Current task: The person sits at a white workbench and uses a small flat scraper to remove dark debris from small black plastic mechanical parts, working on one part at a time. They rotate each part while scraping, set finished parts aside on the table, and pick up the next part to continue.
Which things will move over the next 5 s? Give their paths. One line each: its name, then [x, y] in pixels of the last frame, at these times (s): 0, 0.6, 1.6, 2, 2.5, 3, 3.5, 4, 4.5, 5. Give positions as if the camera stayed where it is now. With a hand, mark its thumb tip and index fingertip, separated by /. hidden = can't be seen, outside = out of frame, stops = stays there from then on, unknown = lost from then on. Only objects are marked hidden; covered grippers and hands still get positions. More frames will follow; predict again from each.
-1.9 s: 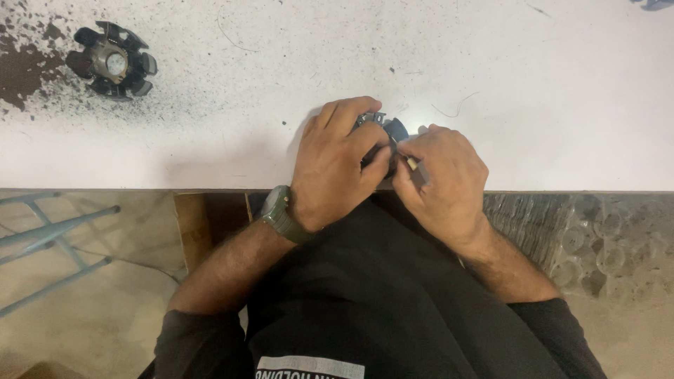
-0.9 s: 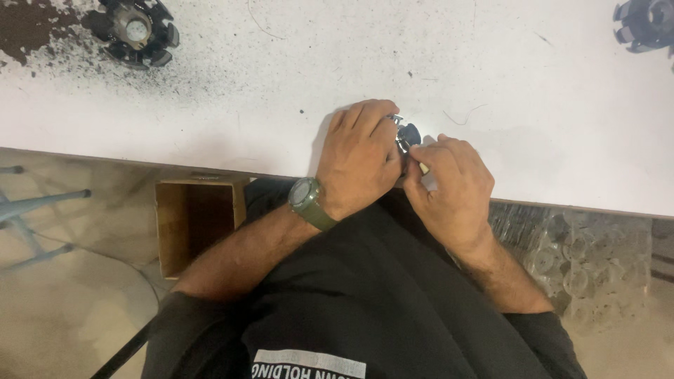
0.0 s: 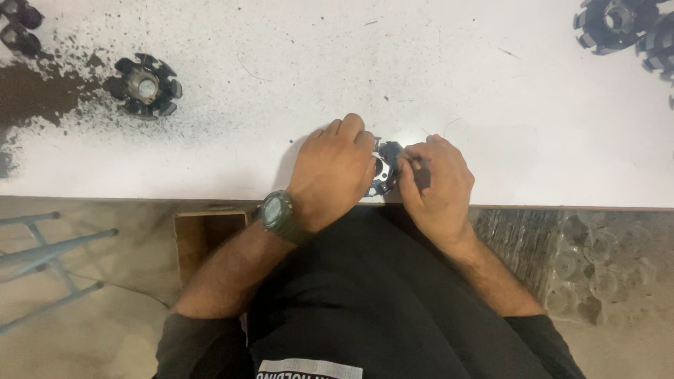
small flat scraper blade with taped handle: [415, 163] [405, 165] [388, 175] [403, 172] [474, 141] [447, 160] [397, 169] [399, 169] [395, 183] [395, 182]
round black stator with metal hub: [375, 166] [365, 172] [372, 176] [384, 169] [529, 74] stops
round black stator with metal hub: [143, 86] [143, 86] [143, 86] [143, 86] [198, 108] [339, 167] [356, 165] [359, 166] stops
left hand: [366, 162]/[364, 151] [355, 167]/[359, 159] [355, 175]/[355, 165] [351, 171]/[351, 155] [233, 134]/[139, 65] [357, 196]/[356, 127] [358, 167]/[345, 164] [365, 174]/[367, 155] [361, 172]/[357, 162] [367, 171]/[361, 165]
right hand: [403, 159]/[410, 151] [393, 163]/[400, 157] [386, 178]/[390, 172] [399, 165]/[402, 158] [473, 142]/[488, 140] [446, 162]/[459, 157] [393, 169]/[400, 163] [393, 172]/[399, 160] [386, 182]/[391, 170] [386, 180]/[392, 173]

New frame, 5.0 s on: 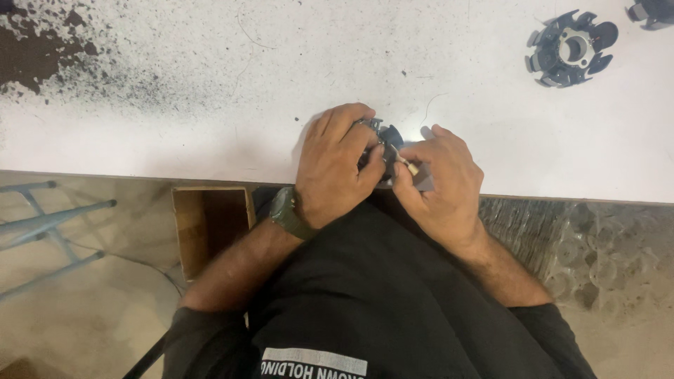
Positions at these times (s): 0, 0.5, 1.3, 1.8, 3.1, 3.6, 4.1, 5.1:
small flat scraper blade with taped handle: [408, 164] [402, 168] [411, 152] [411, 152] [401, 164] [483, 136] [582, 141] [641, 224]
round black stator with metal hub: [372, 151] [372, 152] [370, 148] [371, 148] [376, 157] [381, 153] [602, 35] hidden
left hand: [377, 151]/[371, 145] [370, 150]/[369, 139] [373, 147]/[367, 119] [365, 141]/[364, 122] [362, 150]/[359, 141] [354, 124]/[323, 55] [579, 100]/outside outside
right hand: [398, 162]/[406, 154] [396, 162]/[399, 155] [404, 149]/[410, 142] [402, 150]/[406, 143] [390, 158]/[395, 152] [473, 139]/[491, 132] [579, 151]/[604, 149] [628, 232]/[653, 245]

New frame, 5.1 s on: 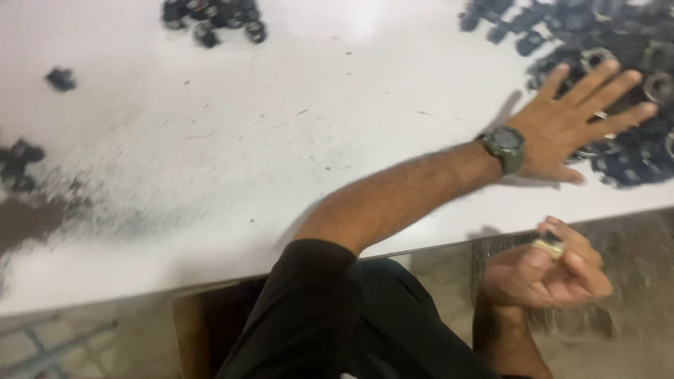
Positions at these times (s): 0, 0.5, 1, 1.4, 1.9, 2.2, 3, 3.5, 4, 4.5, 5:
small flat scraper blade with taped handle: [550, 244] [512, 174] [465, 165] [452, 173] [420, 197] [402, 196] [349, 209] [356, 204] [362, 247] stops
small black plastic bobbin with metal core: hidden hidden hidden hidden [312, 220] [310, 220] [332, 229] stops
small black plastic bobbin with metal core: hidden hidden hidden hidden [278, 224] [264, 200] stops
left hand: [573, 181]/[643, 113] [217, 227]/[196, 194] unknown
right hand: [543, 253]/[566, 260] [509, 188]/[526, 174] [467, 178]/[484, 168] [455, 181]/[470, 172] [423, 204]/[437, 193] [409, 205]/[415, 198] [343, 243]/[343, 217] [345, 244]/[351, 219] [357, 246]/[357, 242] [354, 252]/[354, 247] [353, 248]/[351, 243]

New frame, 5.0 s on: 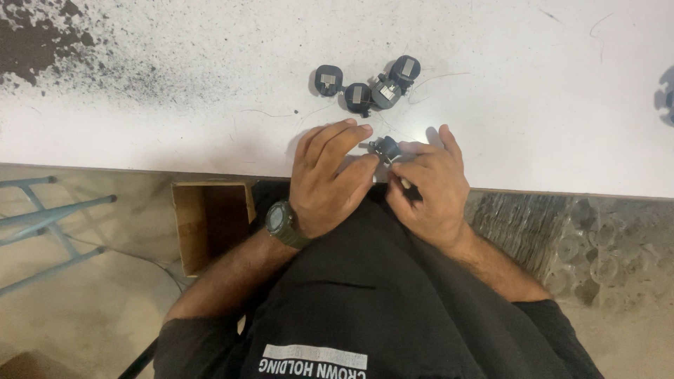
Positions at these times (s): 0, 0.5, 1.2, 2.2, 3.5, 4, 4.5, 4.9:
small flat scraper blade with taped handle: [402, 180] [400, 185] [399, 188] [406, 137] [413, 142] [409, 189] [442, 151] [440, 121]
small black plastic bobbin with metal core: [386, 149] [386, 153] [380, 151] [386, 153] [384, 155] [390, 158] [428, 121] [520, 75]
small black plastic bobbin with metal core: [358, 97] [358, 97] [358, 97] [358, 97] [358, 97] [358, 97] [358, 97] [358, 116]
left hand: [371, 165]/[372, 158] [375, 162]/[371, 156] [366, 164]/[363, 156] [366, 167]/[367, 158] [367, 166]/[358, 163] [380, 173]/[372, 165] [390, 139]/[382, 122] [400, 118]/[393, 82]
right hand: [394, 175]/[398, 168] [395, 180]/[398, 175] [394, 175]/[391, 173] [381, 173]/[395, 150] [391, 175]/[401, 156] [397, 178]/[404, 176] [435, 141]/[441, 132] [432, 153]/[429, 136]

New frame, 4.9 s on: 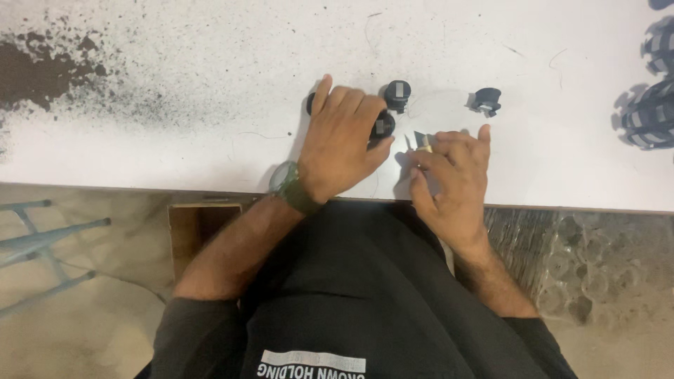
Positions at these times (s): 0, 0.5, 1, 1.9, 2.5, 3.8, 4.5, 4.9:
small flat scraper blade with taped handle: [423, 143] [397, 150] [410, 176] [390, 202] [385, 201] [389, 203] [389, 204] [380, 200]
small black plastic bobbin with metal core: [381, 124] [379, 169] [375, 168] stops
small black plastic bobbin with metal core: [348, 137] [350, 156] [347, 143] stops
left hand: [387, 141]/[379, 109] [369, 193]/[376, 154] [370, 189]/[360, 178] [368, 183]/[364, 181] [362, 182]/[355, 185] stops
right hand: [417, 173]/[414, 157] [381, 196]/[386, 159] [391, 194]/[393, 177] [382, 197]/[388, 192] [384, 199]/[387, 200] [383, 198]/[389, 196] [383, 198]/[388, 197] [382, 203]/[388, 202]

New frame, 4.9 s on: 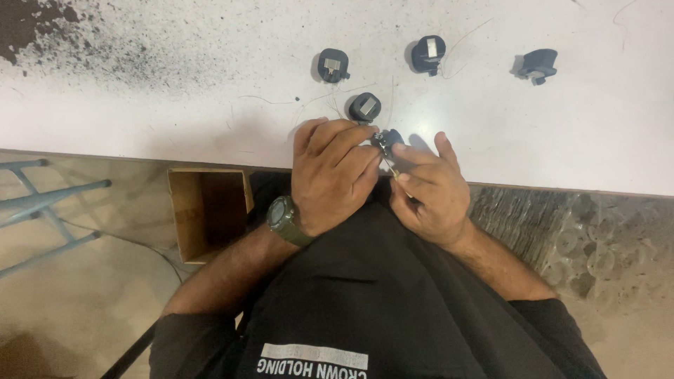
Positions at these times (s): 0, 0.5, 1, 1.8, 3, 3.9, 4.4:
small flat scraper blade with taped handle: [395, 173] [403, 178] [437, 131] [420, 133] [420, 131] [427, 186] [504, 115]
small black plastic bobbin with metal core: [390, 142] [388, 141] [412, 154] [403, 155] [400, 152] [410, 152] [479, 91]
left hand: [375, 156]/[372, 152] [370, 160]/[370, 151] [376, 158]/[371, 142] [392, 158]/[390, 147] [384, 155]/[382, 148] [396, 167]/[383, 160] [377, 128]/[363, 93]
right hand: [396, 176]/[404, 177] [400, 167]/[400, 165] [399, 170]/[418, 141] [393, 167]/[406, 144] [396, 166]/[408, 144] [416, 175]/[423, 172] [486, 130]/[490, 123]

